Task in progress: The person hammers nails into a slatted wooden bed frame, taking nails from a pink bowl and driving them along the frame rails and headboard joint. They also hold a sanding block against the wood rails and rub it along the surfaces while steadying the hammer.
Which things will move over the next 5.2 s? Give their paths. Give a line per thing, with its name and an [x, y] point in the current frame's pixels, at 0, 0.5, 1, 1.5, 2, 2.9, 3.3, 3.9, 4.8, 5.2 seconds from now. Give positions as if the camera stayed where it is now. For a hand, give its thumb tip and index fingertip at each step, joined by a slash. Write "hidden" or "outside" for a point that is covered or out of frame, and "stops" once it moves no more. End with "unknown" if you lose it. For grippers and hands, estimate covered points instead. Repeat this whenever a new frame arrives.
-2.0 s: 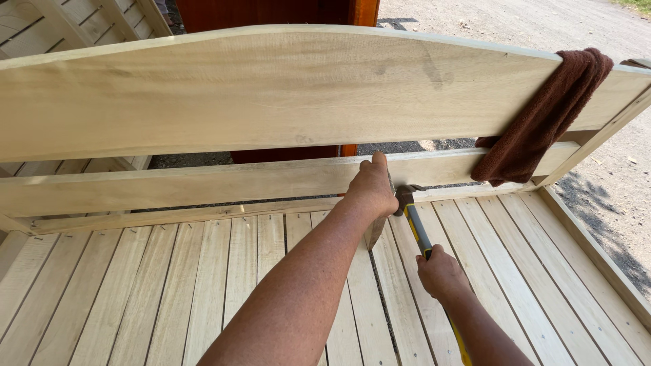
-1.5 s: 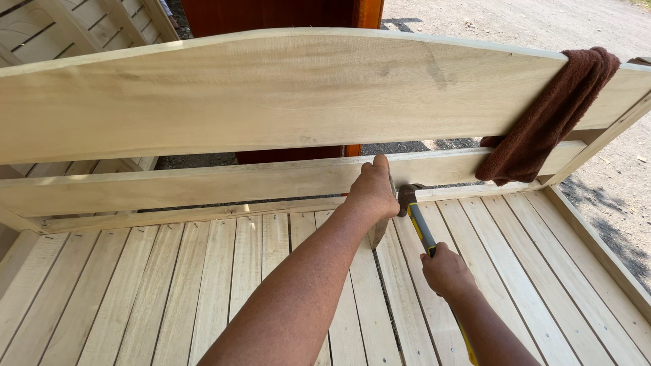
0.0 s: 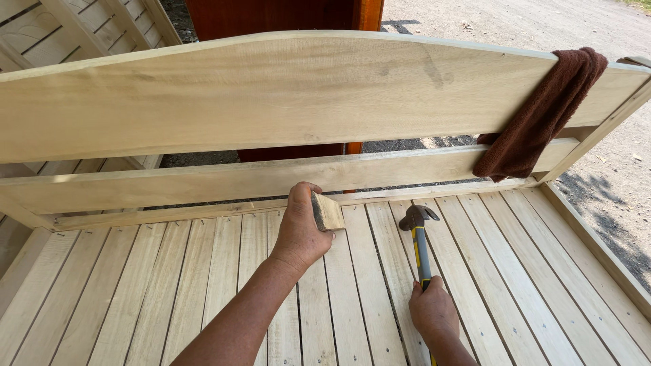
claw hammer with yellow and grey handle: [423, 266] [423, 265] [423, 265] [422, 265] [422, 265] [422, 266] [406, 257] [418, 249] [393, 287] [395, 286]
wedge-shaped wooden block: [328, 212] [327, 204] [336, 202] [330, 238] [345, 246] [354, 272] [363, 278] [362, 275] [376, 294] [363, 292]
left hand: [336, 233]/[319, 192] [336, 226]/[321, 178] [342, 222]/[333, 175] [339, 261]/[331, 212] [353, 268]/[340, 218] [373, 301]/[354, 246] [376, 305]/[362, 254] [377, 299]/[362, 251] [390, 332]/[376, 264] [381, 343]/[375, 317]
right hand: [417, 283]/[427, 295] [418, 284]/[427, 296] [417, 283]/[428, 294] [416, 283]/[425, 295] [416, 284]/[426, 295] [416, 287]/[427, 296] [397, 270]/[405, 286] [409, 260]/[419, 277] [390, 327]/[405, 318] [396, 315]/[409, 317]

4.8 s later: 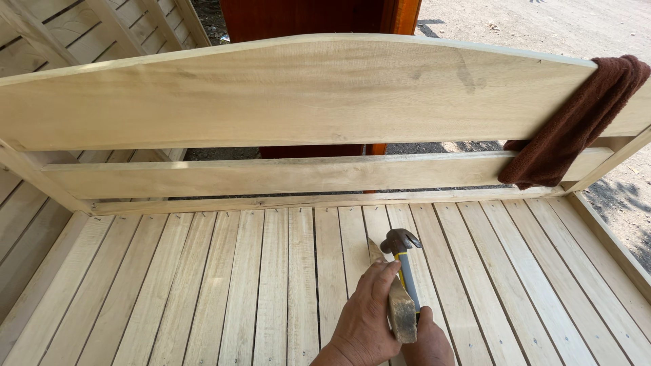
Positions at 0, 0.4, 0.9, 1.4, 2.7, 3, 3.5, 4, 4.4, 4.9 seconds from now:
claw hammer with yellow and grey handle: [409, 289] [411, 288] [415, 289] [417, 288] [407, 290] [409, 280] [406, 276] [407, 276] [408, 275] [418, 269]
wedge-shaped wooden block: [395, 295] [380, 292] [383, 302] [383, 302] [383, 302] [378, 293] [356, 280] [356, 290] [365, 279] [355, 261]
left hand: [408, 333]/[396, 265] [397, 343]/[391, 318] outside [140, 358]/[137, 348] [310, 306]/[290, 311] [398, 343]/[366, 311] [357, 319]/[348, 315] [355, 288]/[358, 283] [369, 255]/[373, 272] [350, 235]/[369, 256]
right hand: [404, 328]/[420, 321] [411, 317]/[424, 320] [414, 317]/[427, 320] [414, 317]/[427, 320] [405, 317]/[416, 325] [406, 306]/[419, 311] [404, 301]/[415, 309] [405, 300]/[416, 307] [405, 301]/[416, 308] [409, 285]/[415, 298]

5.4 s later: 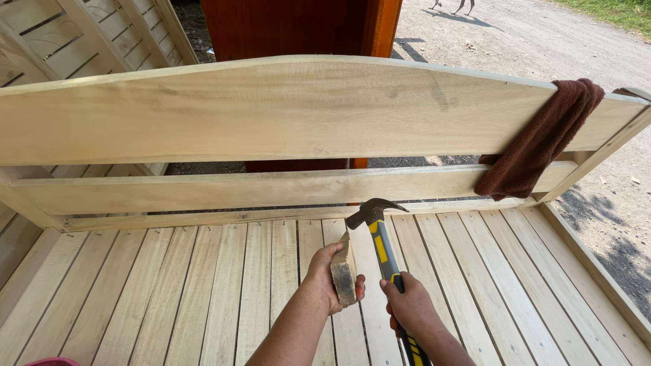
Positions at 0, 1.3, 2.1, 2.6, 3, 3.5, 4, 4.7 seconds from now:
claw hammer with yellow and grey handle: [390, 268] [390, 294] [390, 292] [392, 293] [404, 288] [389, 297] [394, 263] [387, 266]
wedge-shaped wooden block: [344, 271] [351, 242] [338, 268] [351, 260] [349, 257] [350, 257] [354, 256] [358, 253]
left hand: [337, 247]/[356, 265] [375, 259]/[348, 207] [356, 282]/[339, 253] [363, 275]/[349, 248] [359, 273]/[347, 245] [360, 271]/[348, 246] [364, 272]/[351, 247] [366, 268]/[352, 243]
right hand: [383, 283]/[391, 297] [390, 319]/[402, 326] [390, 320]/[401, 326] [389, 319]/[402, 327] [401, 317]/[412, 324] [387, 331]/[401, 343] [391, 286]/[398, 300] [387, 291]/[397, 307]

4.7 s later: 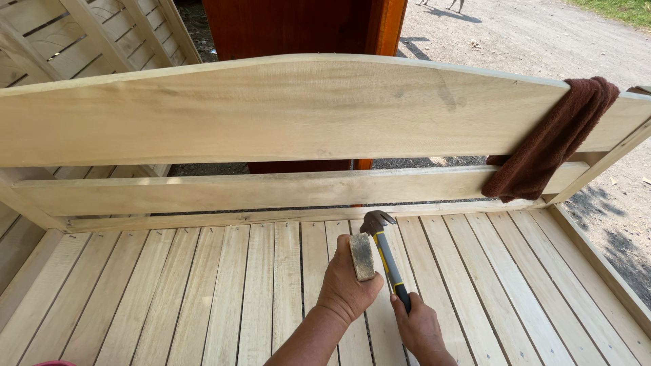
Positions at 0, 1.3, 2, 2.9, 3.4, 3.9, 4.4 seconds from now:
wedge-shaped wooden block: [362, 257] [314, 247] [315, 247] [314, 249] [313, 250] [304, 246] [302, 254]
left hand: [370, 272]/[356, 247] [330, 259]/[311, 233] [331, 259]/[313, 233] [331, 260]/[313, 234] [330, 261]/[315, 233] [319, 257]/[308, 233] [315, 270]/[307, 241]
right hand: [392, 294]/[402, 312] [396, 285]/[406, 305] [391, 285]/[404, 303] [388, 280]/[402, 296] [394, 281]/[406, 299] [388, 283]/[403, 299] [387, 289]/[399, 306]

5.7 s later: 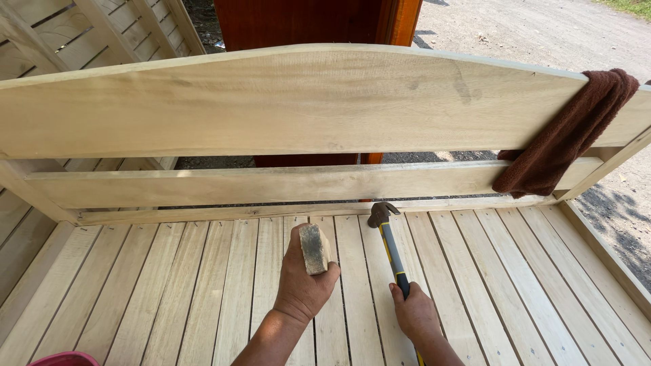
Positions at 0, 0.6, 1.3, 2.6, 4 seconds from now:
claw hammer with yellow and grey handle: [395, 260] [388, 277] [378, 273] [369, 260] [374, 256]
wedge-shaped wooden block: [315, 249] [307, 239] [311, 231] [315, 230] [318, 231]
left hand: [331, 263]/[317, 230] [323, 254]/[306, 225] [325, 251]/[310, 219] [328, 250]/[312, 219] [331, 250]/[314, 218]
right hand: [391, 283]/[404, 301] [380, 317]/[389, 328] [377, 322]/[386, 331] [360, 300]/[370, 305] [373, 285]/[384, 307]

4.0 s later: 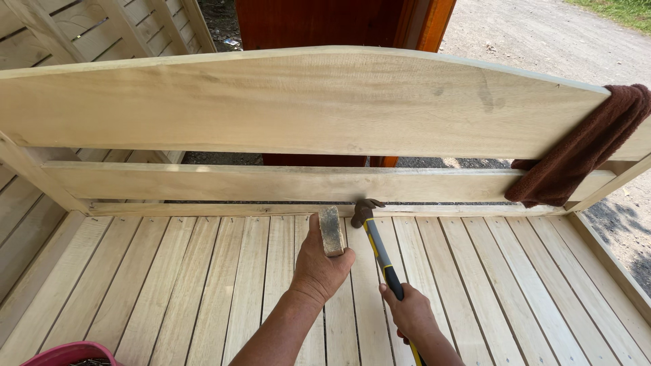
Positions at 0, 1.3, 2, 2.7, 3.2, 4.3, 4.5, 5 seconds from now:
claw hammer with yellow and grey handle: [384, 259] [383, 254] [396, 251] [380, 278] [381, 279] [379, 279] [379, 279] [385, 286]
wedge-shaped wooden block: [332, 232] [337, 235] [329, 234] [289, 240] [321, 277] [330, 257] [332, 260] [356, 270]
left hand: [344, 252]/[328, 219] [348, 255]/[333, 219] [343, 252]/[327, 218] [303, 248]/[285, 225] [334, 288]/[323, 248] [344, 271]/[330, 242] [347, 275]/[333, 243] [369, 280]/[353, 247]
right hand: [382, 289]/[392, 311] [381, 262]/[390, 273] [392, 261]/[400, 272] [376, 290]/[386, 303] [376, 290]/[387, 302] [374, 290]/[385, 302] [373, 290]/[385, 301] [386, 300]/[393, 311]

